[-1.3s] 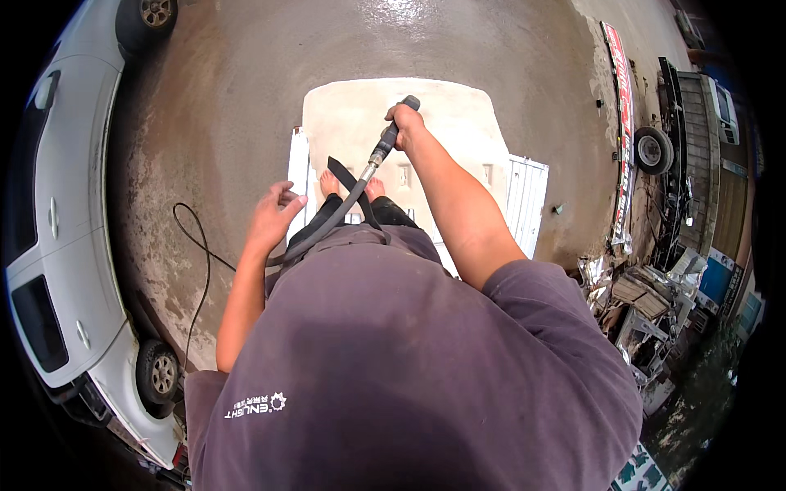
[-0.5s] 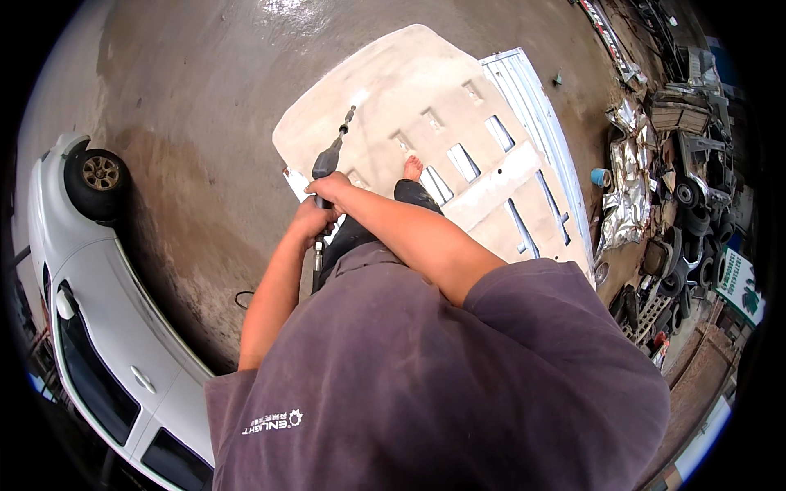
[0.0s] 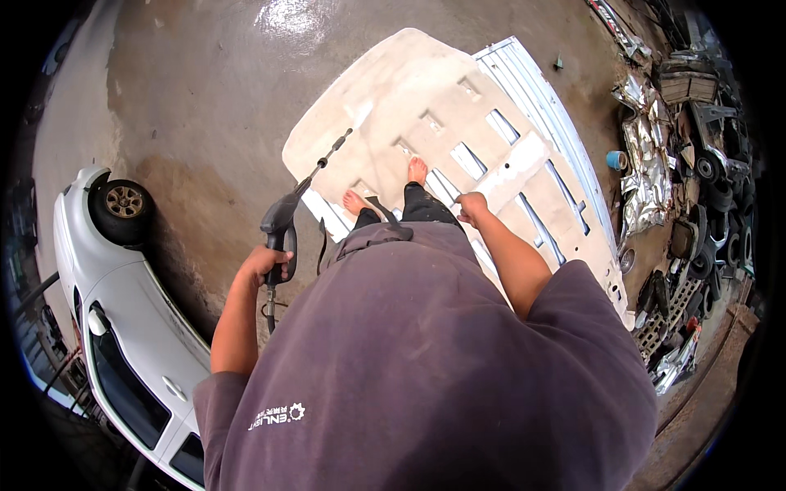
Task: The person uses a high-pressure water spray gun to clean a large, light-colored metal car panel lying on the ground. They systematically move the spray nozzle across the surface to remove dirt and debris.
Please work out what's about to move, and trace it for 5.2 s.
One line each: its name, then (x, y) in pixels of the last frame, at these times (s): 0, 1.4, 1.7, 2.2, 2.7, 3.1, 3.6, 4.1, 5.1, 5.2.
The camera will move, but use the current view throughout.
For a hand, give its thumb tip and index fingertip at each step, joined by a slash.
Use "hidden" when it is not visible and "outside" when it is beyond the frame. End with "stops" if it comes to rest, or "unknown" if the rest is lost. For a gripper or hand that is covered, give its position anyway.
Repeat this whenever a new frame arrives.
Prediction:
black pressure washer spray gun with hose: (281, 215) (301, 139) (301, 126) (300, 124) (297, 124) (301, 122) (306, 121) stops
left hand: (291, 256)/(286, 260) (307, 175)/(306, 176) (309, 160)/(305, 161) (309, 154)/(304, 154) (306, 154)/(303, 155) (310, 152)/(306, 153) (313, 152)/(309, 155) (310, 158)/(307, 158) stops
right hand: (456, 199)/(459, 201) (482, 260)/(486, 262) (494, 266)/(500, 275) (490, 271)/(492, 273) stops

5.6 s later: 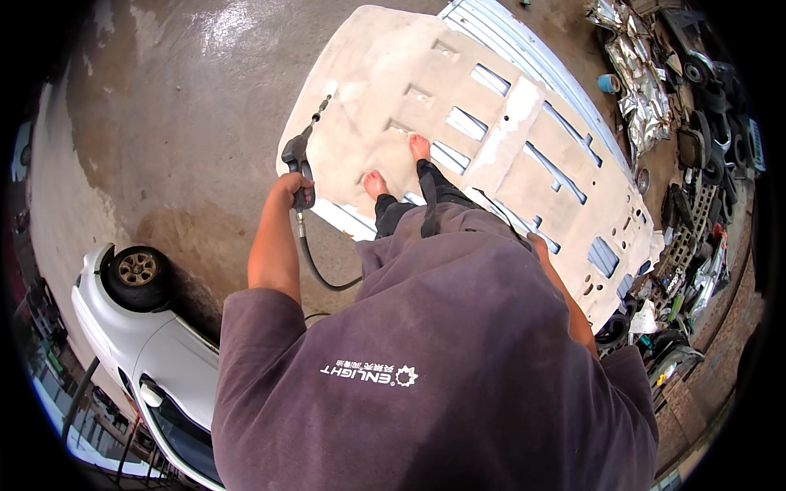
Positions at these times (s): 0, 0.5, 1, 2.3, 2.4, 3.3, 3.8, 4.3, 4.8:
black pressure washer spray gun with hose: (296, 150) (295, 155) (298, 157) (311, 158) (310, 156) (309, 141) (303, 131) (301, 104) (321, 64)
left hand: (311, 183)/(309, 184) (314, 190)/(311, 191) (315, 193)/(312, 194) (321, 197)/(317, 197) (320, 194)/(316, 196) (323, 178)/(319, 179) (320, 167)/(316, 168) (320, 138)/(317, 139) (340, 95)/(336, 96)
right hand: (527, 238)/(529, 245) (527, 239)/(528, 247) (525, 238)/(528, 246) (518, 238)/(525, 244) (517, 237)/(525, 243) (518, 240)/(523, 247) (511, 247)/(510, 252) (518, 203)/(524, 210) (547, 149)/(553, 154)

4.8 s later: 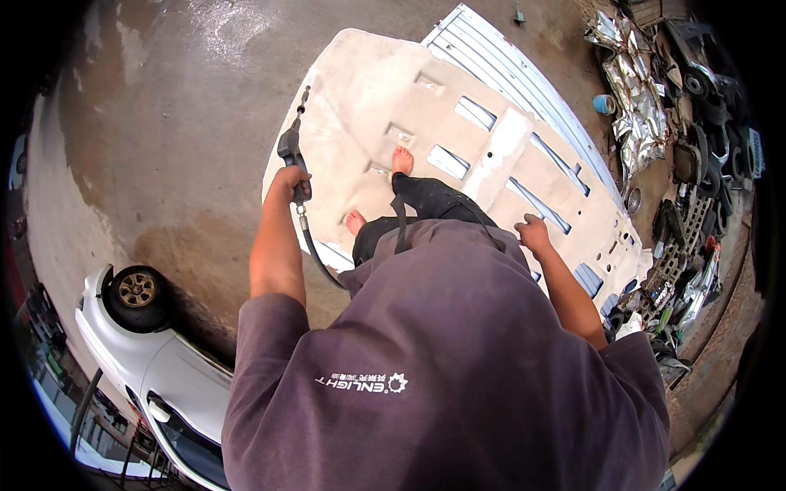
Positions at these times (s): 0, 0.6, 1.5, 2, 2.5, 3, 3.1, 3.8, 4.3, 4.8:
black pressure washer spray gun with hose: (289, 144) (299, 128) (284, 140) (277, 154) (276, 159) (285, 149) (286, 150) (309, 141) (299, 134) (305, 127)
left hand: (309, 176)/(306, 178) (318, 157)/(315, 159) (302, 169)/(298, 171) (296, 183)/(292, 185) (295, 190)/(292, 191) (303, 181)/(299, 183) (303, 181)/(300, 182) (322, 175)/(319, 176) (318, 167)/(314, 168) (322, 161)/(318, 161)
right hand: (517, 225)/(523, 229) (524, 242)/(528, 245) (499, 266)/(505, 268) (490, 269)/(497, 270) (486, 271)/(493, 271) (489, 277)/(496, 278) (489, 277)/(496, 278) (494, 271)/(500, 272) (499, 264)/(505, 262) (501, 251)/(507, 254)

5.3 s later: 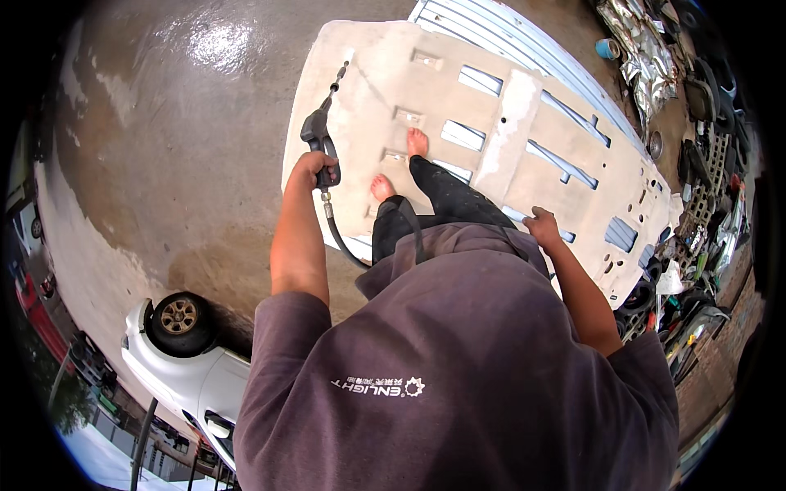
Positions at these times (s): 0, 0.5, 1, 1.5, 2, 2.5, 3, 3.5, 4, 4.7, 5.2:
black pressure washer spray gun with hose: (316, 126) (306, 112) (307, 100) (325, 94) (316, 87) (361, 92) (363, 131) (336, 149) (347, 181) (343, 175) (358, 160)
left hand: (335, 160)/(333, 161) (330, 144)/(327, 145) (331, 131)/(327, 132) (345, 128)/(342, 129) (338, 120)/(334, 122) (376, 136)/(372, 137) (375, 179)/(370, 181) (355, 196)/(350, 199) (358, 231)/(355, 232) (362, 234)/(359, 231) (390, 205)/(382, 206)
right hand: (526, 220)/(533, 219) (533, 222)/(539, 217) (539, 209)/(544, 203) (537, 206)/(541, 207) (538, 213)/(542, 214) (532, 207)/(536, 209) (519, 210)/(525, 200) (517, 224)/(523, 221) (464, 195)/(471, 181) (379, 140)/(358, 118) (361, 125)/(358, 120)

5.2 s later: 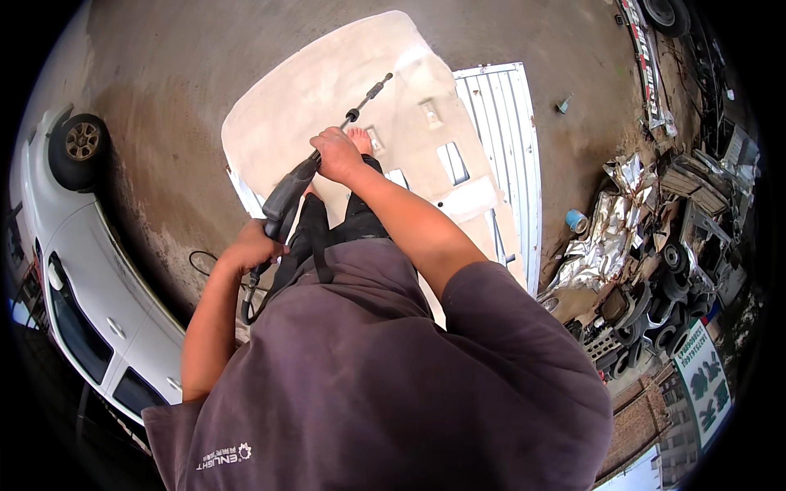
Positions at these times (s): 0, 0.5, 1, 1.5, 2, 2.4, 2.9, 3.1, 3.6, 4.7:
black pressure washer spray gun with hose: (291, 190) (315, 191) (327, 192) (325, 166) (343, 145) (353, 135) (356, 133) (356, 129) (360, 137) (364, 139)
left hand: (285, 250)/(279, 245) (306, 243)/(298, 239) (313, 245)/(306, 233) (314, 215)/(305, 210) (329, 192)/(319, 189) (334, 179)/(325, 175) (337, 173)/(328, 170) (338, 171)/(330, 169) (337, 174)/(331, 173) (335, 178)/(329, 176)
right hand: (319, 157)/(319, 151) (331, 162)/(335, 155) (343, 168)/(346, 162) (340, 136)/(342, 134) (352, 122)/(354, 121) (365, 117)/(363, 110) (368, 114)/(366, 107) (368, 110)/(366, 104) (373, 116)/(371, 110) (377, 122)/(377, 115)

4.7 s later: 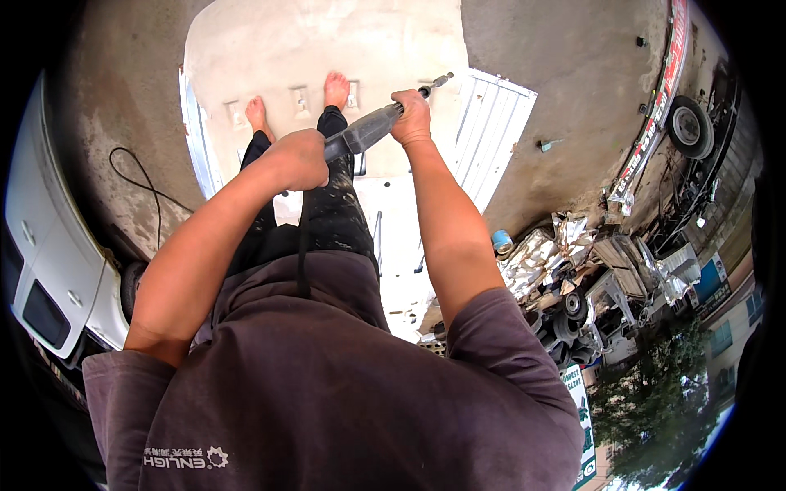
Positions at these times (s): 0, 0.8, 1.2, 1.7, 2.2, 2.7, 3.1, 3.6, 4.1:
black pressure washer spray gun with hose: (368, 129) (347, 109) (343, 107) (339, 115) (335, 84) (354, 76) (352, 105) (315, 102) (288, 140)
left hand: (319, 177)/(310, 167) (303, 170)/(291, 155) (291, 162)/(282, 158) (283, 173)/(279, 170) (293, 153)/(279, 139) (304, 139)/(296, 134) (311, 173)/(297, 160) (275, 173)/(266, 161) (247, 220)/(240, 206)
right hand: (387, 106)/(391, 99) (366, 82)/(369, 73) (360, 82)/(362, 72) (355, 86)/(357, 79) (356, 52)/(357, 44) (372, 47)/(374, 39) (368, 79)/(369, 71) (336, 66)/(339, 58) (306, 102)/(307, 93)

